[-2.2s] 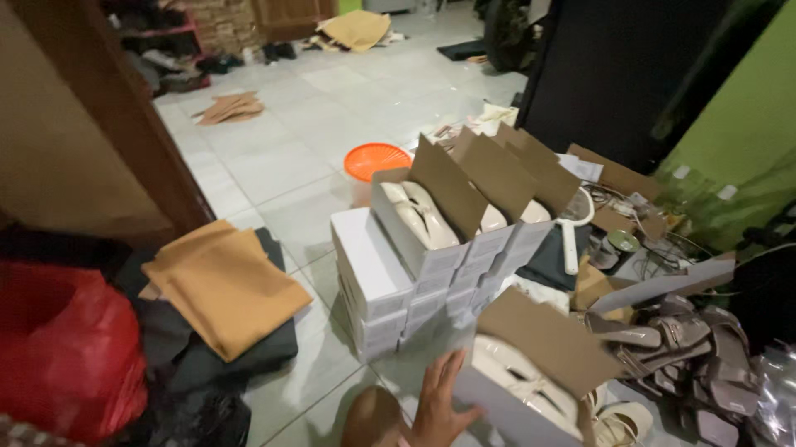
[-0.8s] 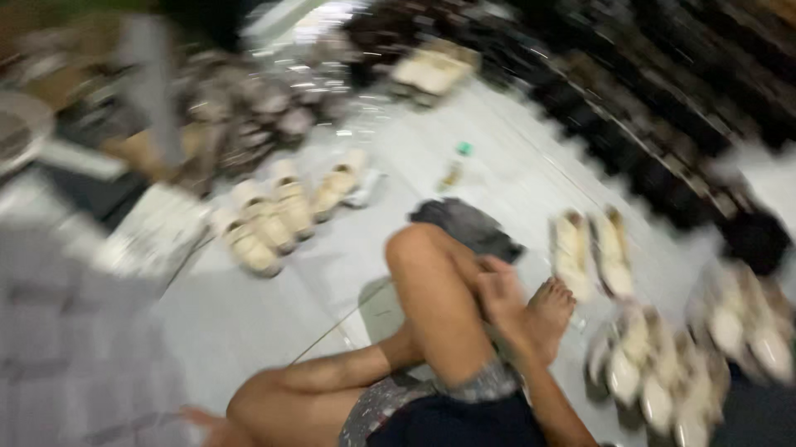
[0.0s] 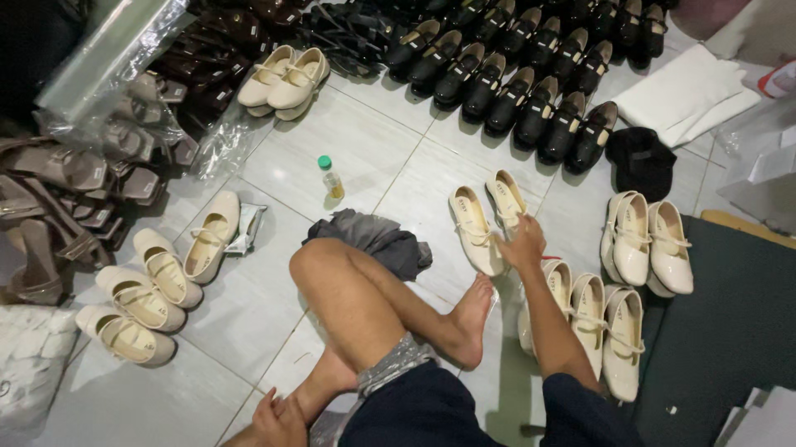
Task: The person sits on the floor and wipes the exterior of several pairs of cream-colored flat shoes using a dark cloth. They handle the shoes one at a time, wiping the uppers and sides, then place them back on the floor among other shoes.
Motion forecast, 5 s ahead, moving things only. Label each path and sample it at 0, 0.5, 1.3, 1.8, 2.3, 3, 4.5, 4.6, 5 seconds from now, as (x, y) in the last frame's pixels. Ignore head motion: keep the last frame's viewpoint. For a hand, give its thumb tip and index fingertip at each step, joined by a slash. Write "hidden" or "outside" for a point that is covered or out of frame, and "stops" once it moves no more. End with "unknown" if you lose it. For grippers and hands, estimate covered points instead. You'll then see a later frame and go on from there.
dark grey cloth: (376, 242) (376, 242) (384, 257) (396, 234) (408, 235) (392, 231) (396, 237) (392, 239) (398, 243)
cream flat shoe: (475, 230) (485, 244) (475, 162) stops
cream flat shoe: (507, 206) (517, 236) (482, 183) stops
cream flat shoe: (211, 236) (211, 236) (211, 236) (216, 234) (217, 249) (179, 233) (167, 219) (167, 219) (175, 223)
white and green wrapper: (245, 228) (245, 228) (245, 228) (245, 228) (245, 228) (245, 228) (265, 235) stops
left hand: (293, 390)/(271, 382) (279, 443)/(261, 434) (193, 388)/(182, 369) (196, 277)/(193, 267) (231, 275)/(231, 263) (191, 245)/(184, 234) (253, 229)/(244, 217) (226, 235)/(217, 227) (220, 228)/(197, 235)
right hand: (491, 237)/(515, 210) (489, 228)/(483, 219) (389, 250)/(381, 224) (385, 240)/(377, 214) (378, 251)/(368, 233) (346, 240)/(343, 231) (356, 169)/(354, 165) (348, 167)/(349, 161) (318, 167)/(323, 153)

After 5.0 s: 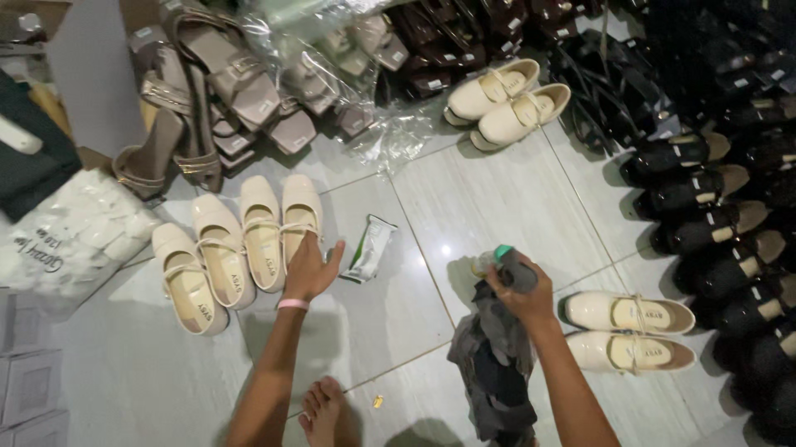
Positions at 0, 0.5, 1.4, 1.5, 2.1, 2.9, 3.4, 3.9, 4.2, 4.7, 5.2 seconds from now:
dark grey cloth: (495, 360) (488, 336) (446, 247) (437, 238) (429, 236) (421, 227) (423, 224) (427, 226) (423, 229) (416, 215) (416, 218)
small bottle with green cap: (490, 261) (481, 258) (424, 149) (399, 149) (382, 138) stops
cream flat shoe: (301, 221) (294, 227) (286, 215) (292, 214) (288, 206) (302, 210) (298, 203) (299, 200) (296, 202) (291, 205) (299, 205)
left hand: (340, 245)/(311, 230) (319, 233)/(292, 203) (296, 218)/(294, 209) (320, 221)/(303, 205) (307, 216)/(304, 199) (345, 228)/(322, 208) (344, 225)/(336, 216) (342, 223)/(333, 212) (340, 223)/(320, 202) stops
right hand: (490, 266)/(505, 251) (492, 246)/(504, 242) (444, 136)/(461, 133) (407, 139)/(420, 136) (324, 210)/(339, 210) (321, 205)/(329, 201) (312, 203)/(323, 196) (318, 203)/(332, 199) (322, 203)/(332, 197) (302, 189)/(313, 184) (316, 201)/(322, 193)

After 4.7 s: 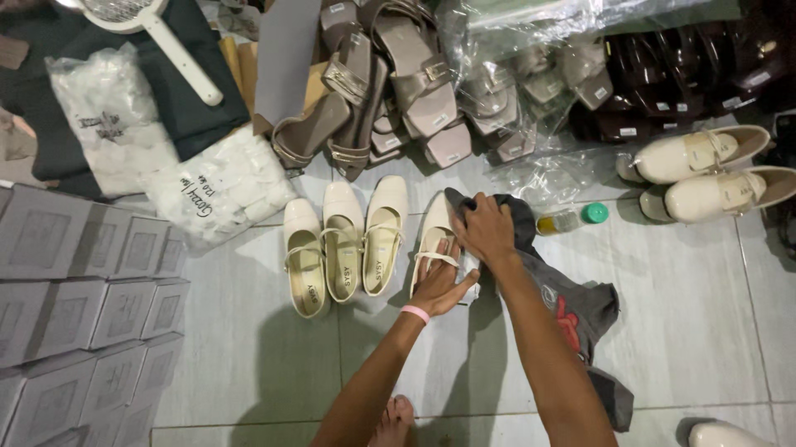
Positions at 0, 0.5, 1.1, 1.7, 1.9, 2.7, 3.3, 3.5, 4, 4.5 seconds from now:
dark grey cloth: (570, 304) (568, 307) (596, 341) outside outside outside outside outside outside outside
small bottle with green cap: (570, 220) (570, 220) (595, 253) outside outside outside outside outside outside outside
cream flat shoe: (435, 242) (442, 242) (429, 242) (434, 204) stops
left hand: (479, 276)/(459, 243) (475, 272)/(456, 241) (466, 258)/(445, 236) (498, 315)/(498, 305) (624, 371)/(626, 364) outside outside outside outside outside
right hand: (450, 225)/(461, 221) (459, 243)/(467, 233) (585, 256)/(627, 244) outside outside outside outside outside outside outside

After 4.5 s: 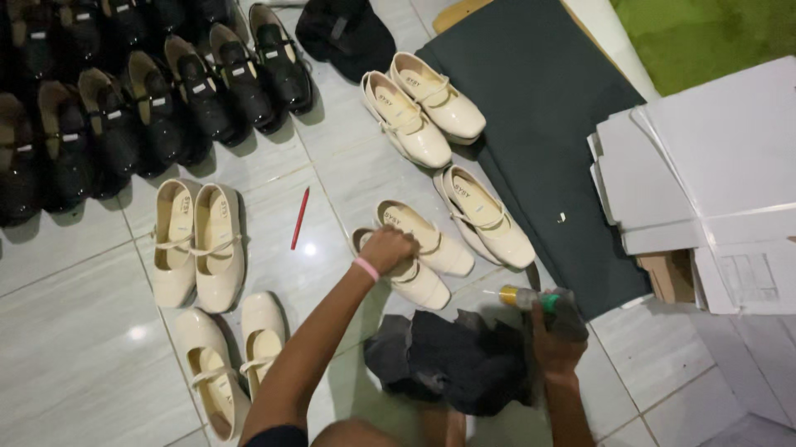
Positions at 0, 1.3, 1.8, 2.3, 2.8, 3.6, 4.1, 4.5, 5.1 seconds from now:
dark grey cloth: (454, 360) (442, 311) (473, 320) (482, 332) (485, 318) (461, 344) (442, 345) (455, 365) (420, 415)
small bottle with green cap: (527, 299) (480, 306) (493, 303) (490, 289) (487, 317) (459, 318) (432, 318) (439, 312) (362, 349)
cream flat shoe: (264, 341) (264, 341) (264, 341) (264, 341) (264, 341) (264, 341) (309, 306) (261, 368) (236, 400)
cream flat shoe: (209, 372) (209, 372) (209, 372) (209, 372) (209, 372) (249, 322) (230, 354) stops
cream flat shoe: (427, 238) (159, 363) (159, 363) (159, 363) (159, 363) (159, 363) (159, 363) (159, 363) (126, 433)
cream flat shoe: (404, 273) (199, 343) stops
cream flat shoe: (488, 216) (488, 216) (433, 217) (349, 242) (412, 216) (369, 273) stops
cream flat shoe: (458, 221) (458, 221) (414, 241) (389, 252) (352, 264) stops
left hand: (413, 253)/(412, 248) (455, 204)/(474, 187) (429, 240)/(430, 236) (393, 254)/(383, 249) (433, 250)/(432, 233) (307, 349)/(293, 345) (341, 349)/(328, 344) (281, 415)/(266, 411) outside
right hand: (536, 301)/(549, 296) (496, 318)/(498, 307) (504, 310)/(513, 297) (499, 295)/(510, 280) (502, 319)/(511, 302) (462, 323)/(468, 315) (433, 325)/(437, 315) (439, 321)/(447, 310) (358, 363)/(370, 349)

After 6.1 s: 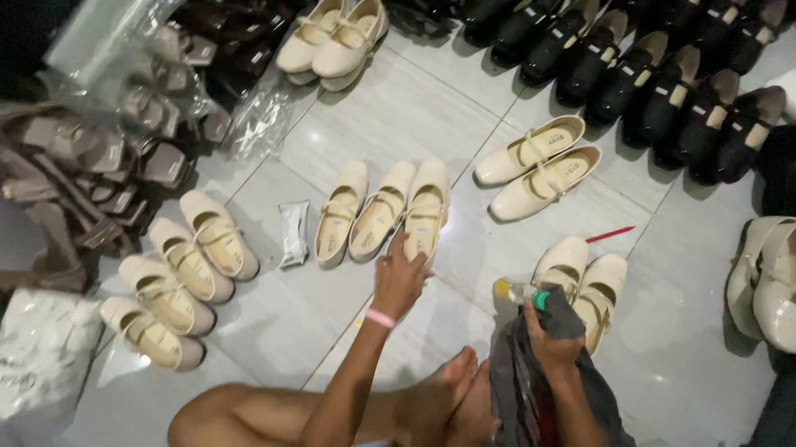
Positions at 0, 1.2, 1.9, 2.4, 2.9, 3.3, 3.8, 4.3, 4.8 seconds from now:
dark grey cloth: (547, 379) (553, 406) (560, 382) (553, 387) (556, 347) (553, 364) (529, 375) (520, 363) (524, 367)
small bottle with green cap: (520, 293) (519, 330) (618, 322) (557, 299) (512, 261) (510, 277) (507, 268) stops
cream flat shoe: (425, 211) (438, 238) (444, 258) stops
cream flat shoe: (382, 211) (382, 211) (382, 211) (372, 256) (363, 306) (370, 309) (401, 324) stops
left hand: (430, 273)/(424, 259) (440, 288)/(436, 269) (408, 272)/(412, 248) (356, 309)/(354, 301) (386, 364)/(344, 336) (385, 374)/(372, 309) (386, 369)/(384, 355) stops
right hand: (529, 296)/(544, 292) (536, 327)/(553, 324) (637, 334)/(638, 322) (600, 303)/(612, 299) (529, 260)/(550, 261) (530, 277)/(549, 276) (417, 352)/(419, 340) (410, 338)/(419, 328) (416, 334)/(425, 328)

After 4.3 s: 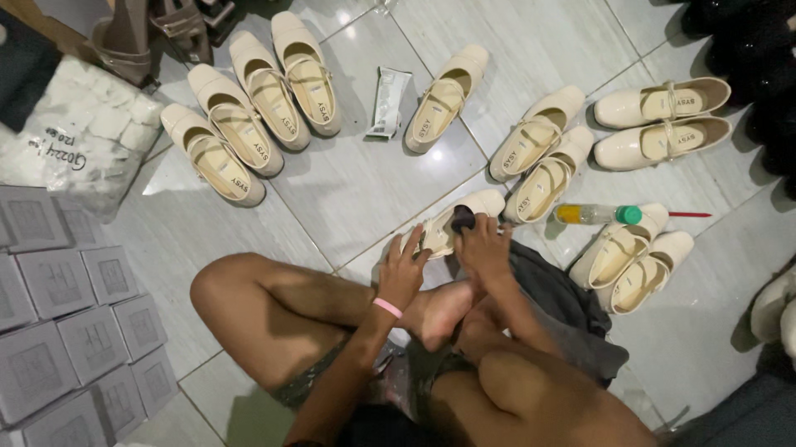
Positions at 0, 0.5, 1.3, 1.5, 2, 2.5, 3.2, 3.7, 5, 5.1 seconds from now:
dark grey cloth: (560, 304) (561, 308) (570, 308) (568, 307) (567, 305) (571, 305) (562, 302) (568, 314) (568, 326) (568, 327)
cream flat shoe: (456, 226) (457, 232) (458, 231) (461, 226) (464, 229) (466, 229) (465, 223) (447, 230) (447, 247) (447, 245)
left hand: (418, 266)/(428, 256) (421, 264)/(429, 258) (431, 264)/(431, 254) (443, 265)/(433, 248) (434, 255)/(433, 229) (437, 257)/(432, 231) (446, 262)/(434, 229) (443, 255)/(437, 249) (399, 241)/(447, 256) (399, 242)/(449, 254)
right hand: (457, 247)/(466, 242) (463, 245)/(472, 243) (464, 255)/(471, 246) (463, 260)/(470, 249) (463, 261)/(469, 248) (463, 259)/(471, 249) (459, 242)/(469, 233) (496, 231)/(494, 221) (460, 307)/(456, 291) (456, 304)/(455, 292)

